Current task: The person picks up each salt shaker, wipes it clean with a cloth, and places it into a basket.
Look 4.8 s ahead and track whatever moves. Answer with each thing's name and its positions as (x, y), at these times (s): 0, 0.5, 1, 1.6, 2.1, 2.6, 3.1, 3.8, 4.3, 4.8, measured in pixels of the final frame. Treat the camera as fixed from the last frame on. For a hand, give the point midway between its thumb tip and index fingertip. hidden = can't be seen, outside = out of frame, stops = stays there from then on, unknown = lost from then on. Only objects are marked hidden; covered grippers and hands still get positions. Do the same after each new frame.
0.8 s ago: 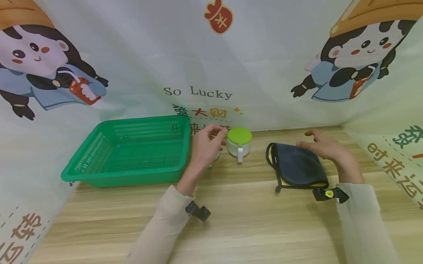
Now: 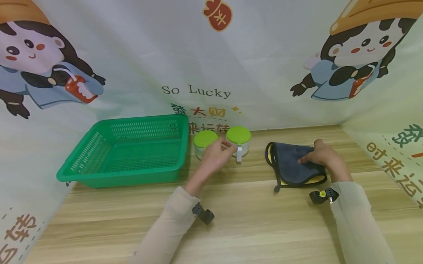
folded dark grey cloth: (296, 164) (297, 161) (302, 143) (300, 132) (300, 132) (296, 133) (288, 145) (272, 162) (268, 171) (265, 170)
left hand: (228, 145) (228, 150) (231, 152) (235, 151) (234, 151) (232, 146) (224, 145) stops
right hand: (296, 150) (292, 151) (292, 131) (296, 115) (297, 112) (295, 108) (277, 116) (249, 135) (241, 148) (239, 146)

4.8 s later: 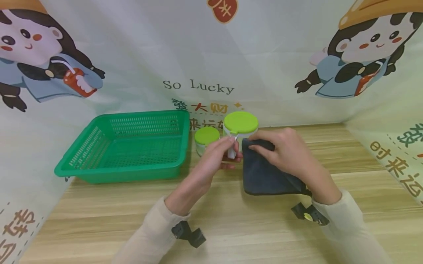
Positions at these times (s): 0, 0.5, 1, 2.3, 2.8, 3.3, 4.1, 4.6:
folded dark grey cloth: (269, 169) (270, 171) (273, 176) (274, 177) (270, 170) stops

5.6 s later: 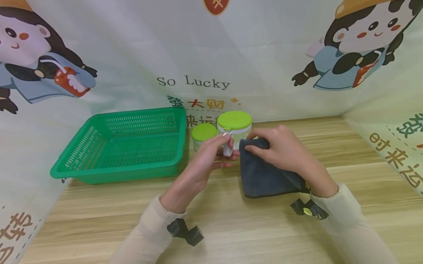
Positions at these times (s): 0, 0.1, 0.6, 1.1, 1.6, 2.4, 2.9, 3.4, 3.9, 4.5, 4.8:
folded dark grey cloth: (266, 170) (266, 170) (266, 171) (267, 171) (266, 171) (268, 172) (268, 171) (271, 168) (274, 165) stops
right hand: (239, 145) (239, 145) (239, 146) (239, 145) (239, 146) (240, 147) (240, 145) (243, 141) (248, 137) stops

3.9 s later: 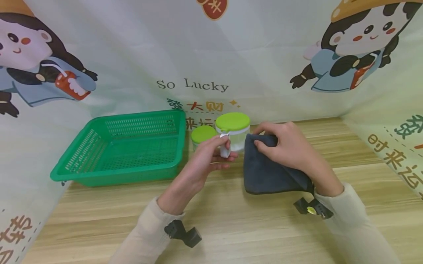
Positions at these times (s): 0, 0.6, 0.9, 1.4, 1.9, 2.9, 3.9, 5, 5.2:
green-lidded salt shaker with white handle: (233, 131) (233, 132) (234, 133) (235, 134) (237, 139) stops
folded dark grey cloth: (272, 166) (272, 165) (272, 166) (271, 167) (269, 169) (267, 171) (266, 173) stops
left hand: (222, 142) (222, 143) (223, 143) (224, 144) (228, 148) (229, 148) (230, 150) stops
right hand: (246, 139) (247, 139) (247, 140) (246, 140) (243, 143) (241, 145) (240, 148) (237, 152) (236, 152)

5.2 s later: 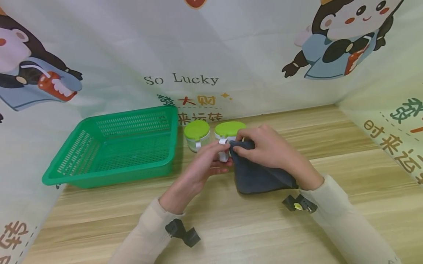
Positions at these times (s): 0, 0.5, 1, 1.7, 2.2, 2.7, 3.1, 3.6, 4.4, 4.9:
green-lidded salt shaker with white handle: (229, 136) (230, 137) (230, 137) (230, 137) (229, 135) (225, 132) stops
folded dark grey cloth: (258, 170) (258, 171) (257, 172) (257, 171) (257, 169) (263, 159) (254, 168) (261, 158) (259, 158) (253, 169)
right hand: (229, 147) (228, 148) (227, 150) (226, 149) (230, 143) (239, 133) (227, 143) (238, 132) (237, 133) (227, 144)

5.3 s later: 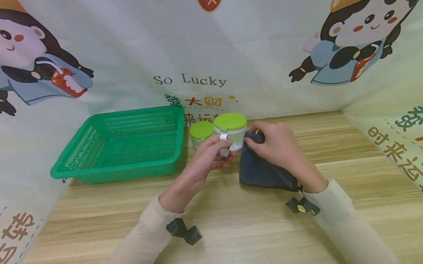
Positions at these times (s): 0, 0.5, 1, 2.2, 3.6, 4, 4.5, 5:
green-lidded salt shaker with white handle: (230, 131) (230, 132) (230, 134) (231, 135) (230, 137) (230, 137) (231, 139) (232, 141)
folded dark grey cloth: (264, 163) (260, 172) (260, 171) (260, 172) (260, 173) stops
left hand: (226, 142) (228, 143) (228, 144) (230, 145) (230, 146) stops
right hand: (240, 138) (233, 147) (235, 145) (235, 145) (234, 147) stops

